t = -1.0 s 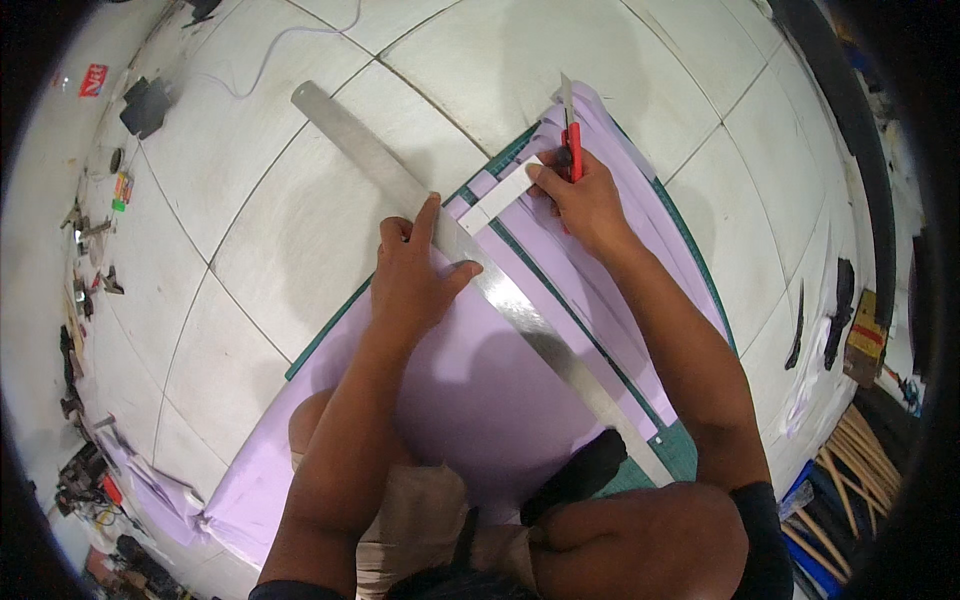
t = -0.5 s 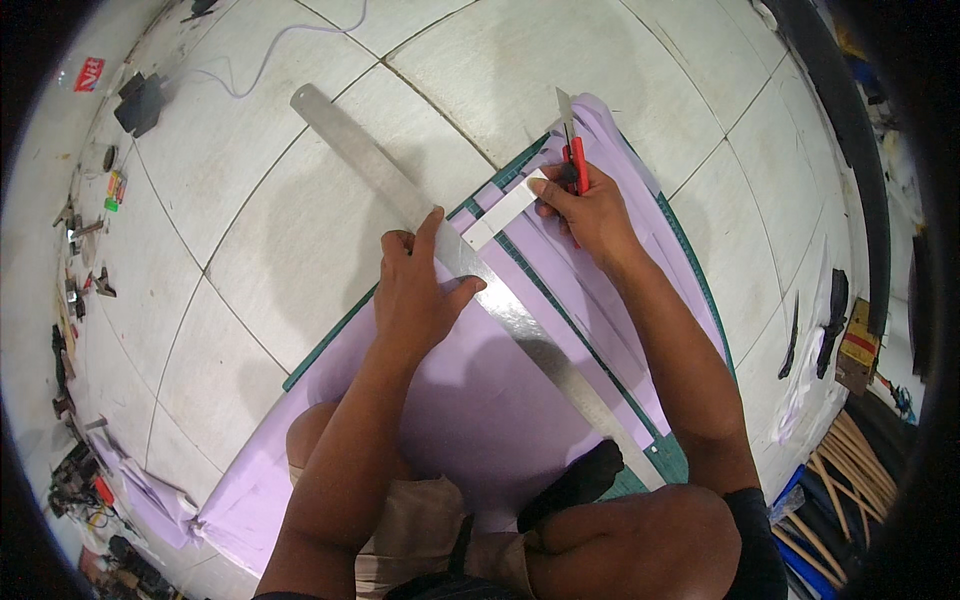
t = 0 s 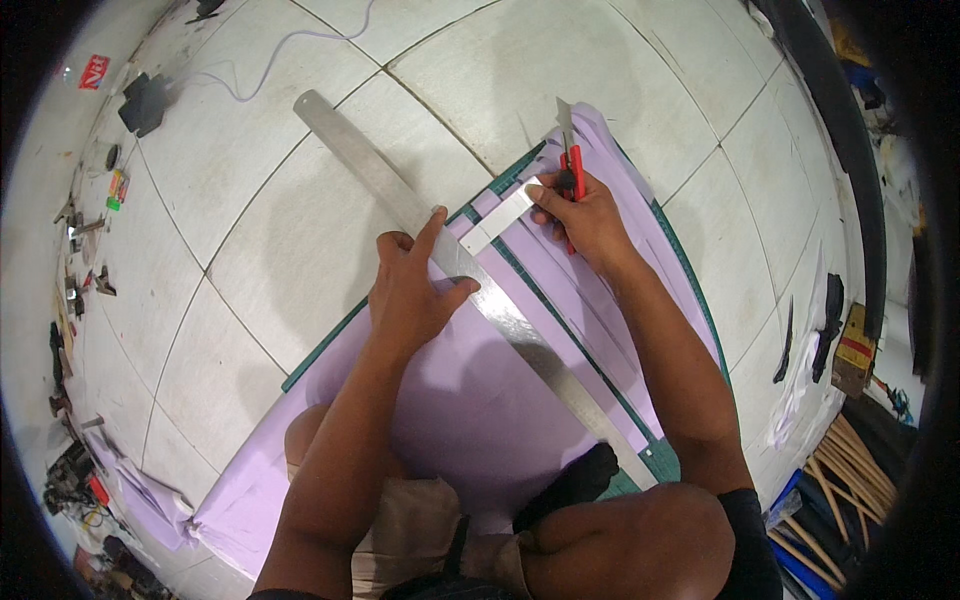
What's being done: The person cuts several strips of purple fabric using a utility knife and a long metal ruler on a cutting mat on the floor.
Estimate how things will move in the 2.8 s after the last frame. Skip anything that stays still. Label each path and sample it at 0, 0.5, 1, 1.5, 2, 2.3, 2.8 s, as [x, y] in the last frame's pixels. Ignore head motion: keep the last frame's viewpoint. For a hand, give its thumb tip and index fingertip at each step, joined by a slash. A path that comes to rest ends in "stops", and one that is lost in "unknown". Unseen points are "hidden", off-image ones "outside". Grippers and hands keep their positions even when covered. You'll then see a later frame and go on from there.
red utility knife: [573, 160] [577, 160] [572, 159] [570, 160] [564, 159] [563, 154] [597, 165]
left hand: [472, 291]/[436, 213] [467, 285]/[447, 224] [465, 283]/[441, 222] [460, 286]/[438, 224] [472, 322]/[425, 239] [481, 328]/[427, 252] [483, 315]/[420, 246]
right hand: [532, 187]/[539, 189] [533, 188]/[541, 185] [530, 191]/[540, 187] [529, 192]/[537, 188] [524, 188]/[534, 184] [524, 190]/[533, 183] [552, 194]/[555, 186]

